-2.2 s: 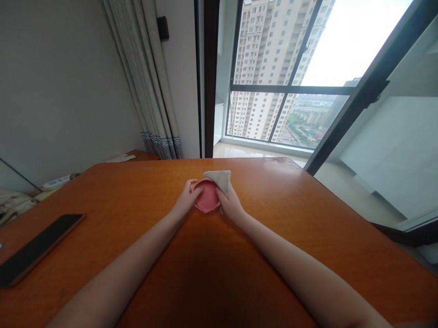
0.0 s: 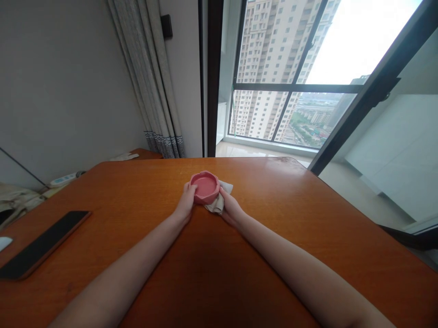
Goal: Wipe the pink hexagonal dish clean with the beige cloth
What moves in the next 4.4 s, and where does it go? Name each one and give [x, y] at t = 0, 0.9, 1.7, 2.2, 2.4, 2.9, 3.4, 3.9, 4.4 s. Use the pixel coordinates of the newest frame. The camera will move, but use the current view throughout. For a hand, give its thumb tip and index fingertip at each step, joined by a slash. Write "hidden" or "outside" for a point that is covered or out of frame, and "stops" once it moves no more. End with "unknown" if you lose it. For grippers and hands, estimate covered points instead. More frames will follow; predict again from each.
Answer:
pink hexagonal dish: [205, 188] [207, 194] [210, 194] [199, 183] [207, 189] [257, 185] [268, 187] stops
beige cloth: [219, 200] [221, 200] [225, 198] [206, 225] [206, 225] [205, 227] [205, 228] [203, 222] [194, 210]
left hand: [198, 185]/[198, 182] [197, 184]/[199, 181] [203, 186]/[202, 185] [189, 181]/[189, 175] [198, 185]/[199, 179] [214, 209]/[219, 202] [210, 213]/[215, 210] [205, 193]/[205, 194] [195, 181]/[200, 189]
right hand: [219, 187]/[213, 184] [221, 186]/[215, 186] [222, 185]/[216, 185] [215, 189]/[219, 198] [220, 181]/[217, 179] [261, 175]/[257, 176] [272, 179]/[270, 179] [276, 179]/[276, 180] [184, 244]/[189, 225]

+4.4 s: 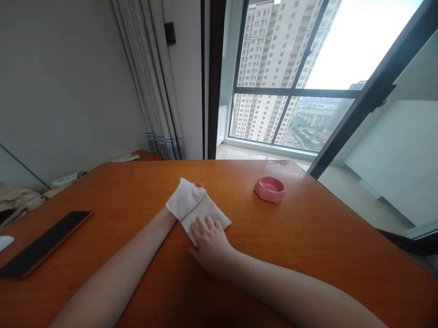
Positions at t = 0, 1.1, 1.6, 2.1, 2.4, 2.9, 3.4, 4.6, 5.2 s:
beige cloth: [196, 210] [209, 198] [205, 201] [209, 201] [207, 201] [207, 192] [203, 194] [269, 230] [286, 227]
left hand: [197, 183]/[202, 191] [187, 190]/[186, 187] [182, 187]/[182, 184] [205, 199]/[209, 190] [186, 191]/[184, 183] [178, 187]/[177, 187] [207, 205]/[215, 196] [197, 190]/[199, 190] [212, 212]/[217, 211]
right hand: [186, 244]/[190, 226] [222, 201]/[225, 191] [218, 205]/[222, 195] [220, 200]/[225, 190] [223, 198]/[229, 188] [228, 194]/[228, 190] [219, 202]/[216, 199] [279, 234]/[279, 240] [226, 213]/[213, 197]

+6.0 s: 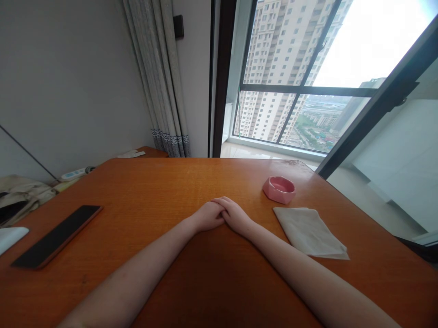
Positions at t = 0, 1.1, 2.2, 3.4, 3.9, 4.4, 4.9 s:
pink hexagonal dish: [279, 190] [278, 188] [166, 180] [160, 184] stops
beige cloth: [309, 232] [309, 232] [309, 232] [249, 244] [166, 236] [140, 235] [117, 233]
left hand: [223, 217]/[227, 217] [224, 211]/[225, 212] [171, 194]/[164, 193] [233, 241]/[242, 230] [188, 232]/[181, 235] unknown
right hand: [223, 210]/[211, 203] [273, 193]/[276, 195] [245, 203]/[238, 196] [238, 202]/[235, 198] [249, 200]/[243, 196] [236, 193]/[236, 193] [233, 191]/[230, 188]

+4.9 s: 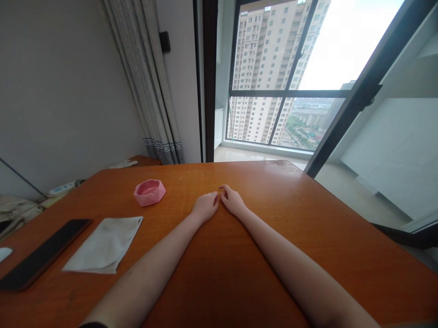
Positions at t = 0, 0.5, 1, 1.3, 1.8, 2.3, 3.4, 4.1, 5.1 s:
pink hexagonal dish: [150, 192] [150, 192] [150, 192] [150, 192] [148, 190] [171, 186] [207, 197] stops
beige cloth: [106, 244] [106, 244] [106, 244] [106, 244] [106, 244] [106, 244] [106, 244] [110, 243] [210, 181]
left hand: [217, 199]/[216, 203] [215, 203]/[216, 205] [215, 203]/[217, 205] [216, 202]/[218, 203] [166, 192]/[159, 183] [180, 192]/[177, 193] [191, 206]/[193, 197] [102, 235]/[100, 221] [193, 200]/[194, 193]
right hand: [221, 194]/[219, 191] [216, 199]/[217, 202] [217, 199]/[217, 202] [216, 199]/[217, 202] [216, 195]/[218, 203] [216, 195]/[218, 202] [217, 193]/[215, 196] [215, 194]/[215, 193] [212, 198]/[206, 190]

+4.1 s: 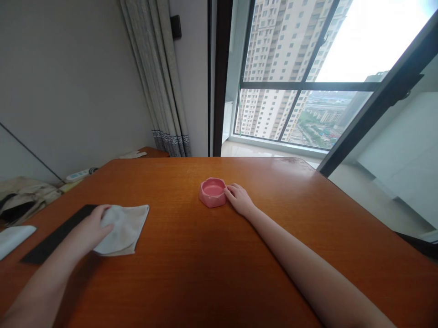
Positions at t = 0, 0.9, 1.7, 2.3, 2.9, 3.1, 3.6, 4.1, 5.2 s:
pink hexagonal dish: [213, 192] [212, 192] [211, 188] [209, 184] [204, 187] [206, 187] [208, 186] [205, 189] [204, 188]
beige cloth: [121, 229] [222, 175] [211, 201] [214, 208] [208, 207] [209, 207] stops
left hand: [114, 221]/[112, 207] [202, 193]/[202, 186] unknown
right hand: [224, 189]/[223, 187] [222, 192]/[216, 183] [209, 204]/[207, 206] [208, 206]/[206, 206] [210, 205]/[208, 207] [208, 206]/[207, 208] stops

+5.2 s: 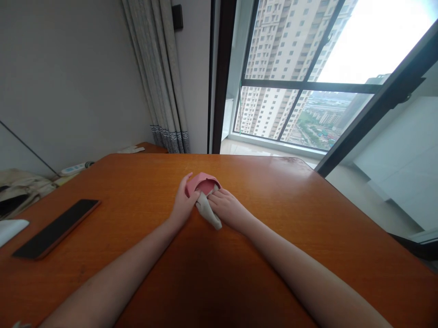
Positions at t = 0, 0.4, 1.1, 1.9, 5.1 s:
left hand: [200, 188]/[193, 175] [202, 188]/[200, 182] [202, 188]/[200, 180] [203, 188]/[198, 179] [200, 185]/[203, 185]

